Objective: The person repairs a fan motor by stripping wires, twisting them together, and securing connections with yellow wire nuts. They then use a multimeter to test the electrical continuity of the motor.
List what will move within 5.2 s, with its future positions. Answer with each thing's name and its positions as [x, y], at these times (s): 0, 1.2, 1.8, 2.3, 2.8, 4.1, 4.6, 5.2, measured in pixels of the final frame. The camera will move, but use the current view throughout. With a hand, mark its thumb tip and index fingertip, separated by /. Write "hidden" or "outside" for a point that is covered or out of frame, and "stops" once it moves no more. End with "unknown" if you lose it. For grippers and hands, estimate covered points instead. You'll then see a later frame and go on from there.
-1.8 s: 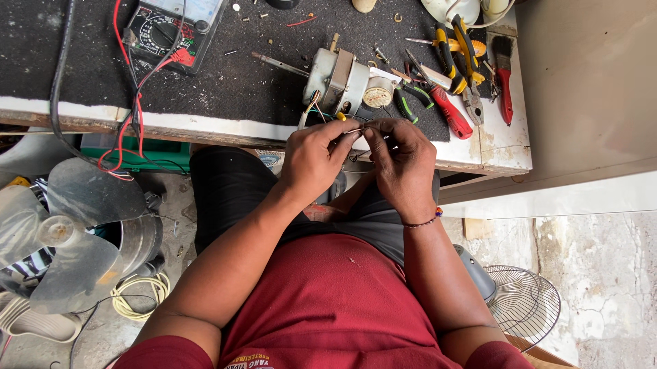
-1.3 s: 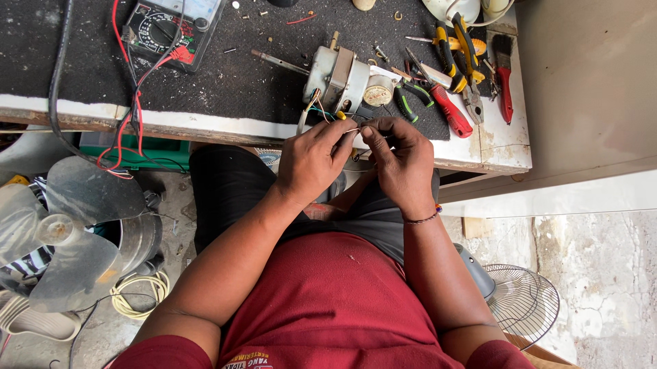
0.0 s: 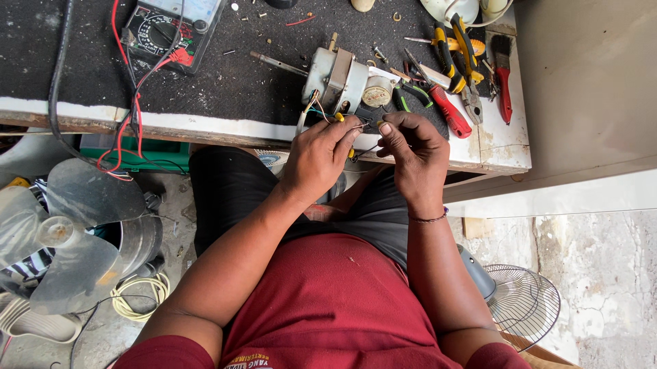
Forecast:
left hand: [357, 129]/[361, 120] [356, 131]/[363, 125] [354, 131]/[363, 126] [350, 128]/[361, 124] [350, 127]/[359, 123] [350, 130]/[358, 125] [355, 131]/[361, 123] [304, 120]/[311, 109]
right hand: [384, 127]/[387, 121] [380, 121]/[382, 133] [372, 122]/[376, 129] [362, 124]/[373, 129] [363, 124]/[371, 129] [363, 120]/[373, 140] [364, 112]/[369, 134] [402, 126]/[398, 125]

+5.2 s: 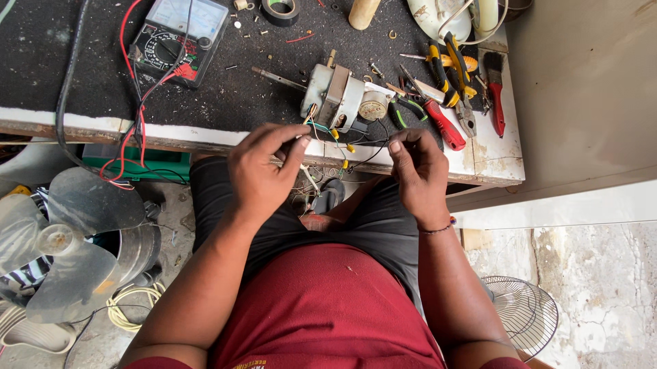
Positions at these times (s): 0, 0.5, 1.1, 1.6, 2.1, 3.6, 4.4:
grey metal fan motor with wires: [335, 96] [335, 96] [335, 96] [335, 96] [335, 96] [336, 85] [341, 84]
left hand: [302, 135]/[309, 125] [317, 151]/[312, 148] [305, 111]/[294, 101] [307, 145]/[295, 121] [292, 124]/[295, 108] [342, 101]/[313, 70] [334, 96]/[361, 47]
right hand: [396, 141]/[392, 140] [336, 181]/[337, 165] [352, 180]/[354, 168] [376, 162]/[377, 155] [364, 165]/[366, 172] [406, 94]/[439, 38] [360, 123]/[363, 103]

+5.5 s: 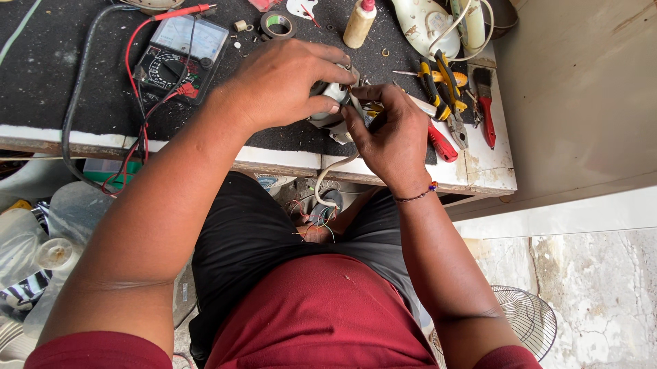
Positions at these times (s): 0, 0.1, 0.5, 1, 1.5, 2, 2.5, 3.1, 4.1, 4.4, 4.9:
grey metal fan motor with wires: [333, 100] [331, 102] [333, 93] [324, 89] [325, 84] [326, 83] [326, 82] [328, 82] [338, 96] [340, 89] [341, 96]
red cable tie: hidden hidden hidden hidden hidden hidden hidden outside [359, 65] [354, 80] [372, 83]
left hand: [334, 107]/[354, 80] [336, 111]/[353, 78] [330, 101]/[344, 62] outside [266, 0]/outside outside/[282, 4] [271, 4]/[282, 11] outside [353, 42]/[358, 35] [337, 116]/[354, 15] [327, 127]/[357, 76]
right hand: [347, 111]/[357, 97] [345, 115]/[357, 97] [338, 104]/[349, 84] [338, 106]/[353, 84] [340, 107]/[354, 84] [342, 103]/[353, 81] [341, 102]/[354, 81] [341, 102]/[354, 83] [358, 97]/[358, 88] [360, 95]/[357, 83] [380, 100]/[372, 95]

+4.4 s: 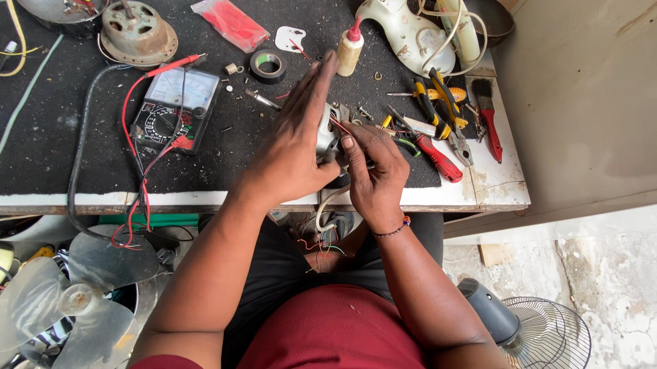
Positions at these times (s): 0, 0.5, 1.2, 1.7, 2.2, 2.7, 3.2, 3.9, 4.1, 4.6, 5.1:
grey metal fan motor with wires: [326, 135] [330, 138] [317, 109] [309, 119] [306, 123] [325, 134] [331, 137] [341, 148] stops
red cable tie: [340, 125] [359, 124] [383, 120] [349, 146] [350, 135] [421, 132] [397, 132] [414, 130] [433, 139] [385, 159] [378, 158]
left hand: [327, 158]/[331, 65] [319, 169]/[345, 113] [342, 138]/[300, 78] [341, 141]/[289, 92] [336, 143]/[286, 92] [343, 155]/[319, 122] [343, 158]/[333, 127] [336, 183]/[351, 140] [338, 189]/[351, 137] [352, 195]/[351, 139] [352, 192]/[351, 137]
right hand: [348, 139]/[343, 127] [369, 140]/[361, 135] [382, 144]/[371, 145] [366, 161]/[365, 163] [359, 147]/[355, 150] [410, 154]/[401, 144] [386, 154]/[376, 151] [406, 153]/[399, 149] [430, 153]/[421, 148] [380, 192]/[363, 181] [360, 198]/[361, 173]

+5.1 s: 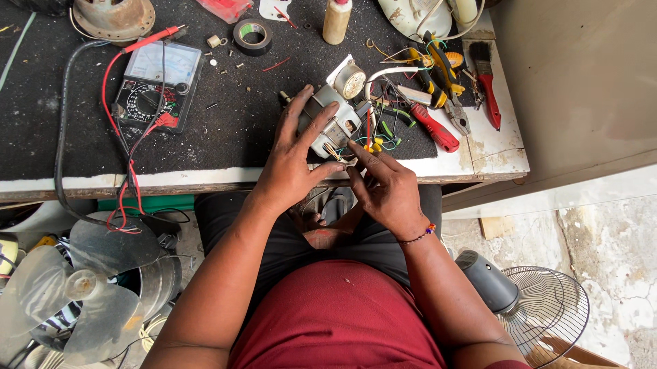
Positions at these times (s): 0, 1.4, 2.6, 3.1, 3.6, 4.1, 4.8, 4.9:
grey metal fan motor with wires: [330, 121] [334, 117] [277, 57] [274, 57] [278, 58] [281, 62] [301, 84] [303, 87]
red cable tie: [369, 129] [380, 124] [318, 100] [298, 96] [301, 92] [300, 93] [323, 121] [324, 127]
left hand: [344, 166]/[339, 107] [342, 156]/[344, 149] [280, 53]/[278, 44] [276, 55]/[274, 44] [280, 57]/[277, 48] [286, 67]/[282, 60] [313, 110]/[309, 104] [316, 113]/[312, 110]
right hand: [352, 172]/[352, 145] [359, 159]/[356, 144] [320, 119]/[323, 130] [298, 112]/[305, 127] [305, 108]/[303, 116] [301, 108]/[303, 115] [323, 131]/[318, 132] [324, 132]/[320, 135]

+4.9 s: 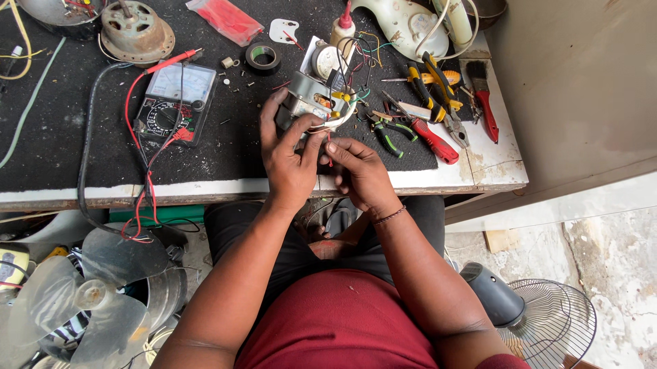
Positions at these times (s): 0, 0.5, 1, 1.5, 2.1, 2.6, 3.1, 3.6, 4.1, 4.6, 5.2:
grey metal fan motor with wires: [311, 103] [328, 118] [339, 123] [342, 123] [340, 124] [341, 124] [340, 124] [340, 124] [340, 124] [340, 125] [344, 130]
left hand: [323, 126]/[319, 123] [342, 145]/[341, 141] [349, 149]/[350, 145] [355, 150]/[349, 146] [345, 157]/[350, 144] [343, 156]/[350, 144] [342, 156]/[350, 144] [340, 160]/[350, 145] [338, 155]/[350, 144] [339, 160]/[351, 140] [335, 168]/[334, 155]
right hand: [329, 144]/[326, 147] [336, 159]/[338, 161] [335, 170]/[337, 174] [337, 172]/[342, 179] [332, 181]/[336, 179] [358, 168]/[357, 144] [357, 164]/[356, 150] [348, 166]/[349, 151] [352, 149]/[353, 151] [368, 147]/[369, 151] [374, 157]/[378, 153]

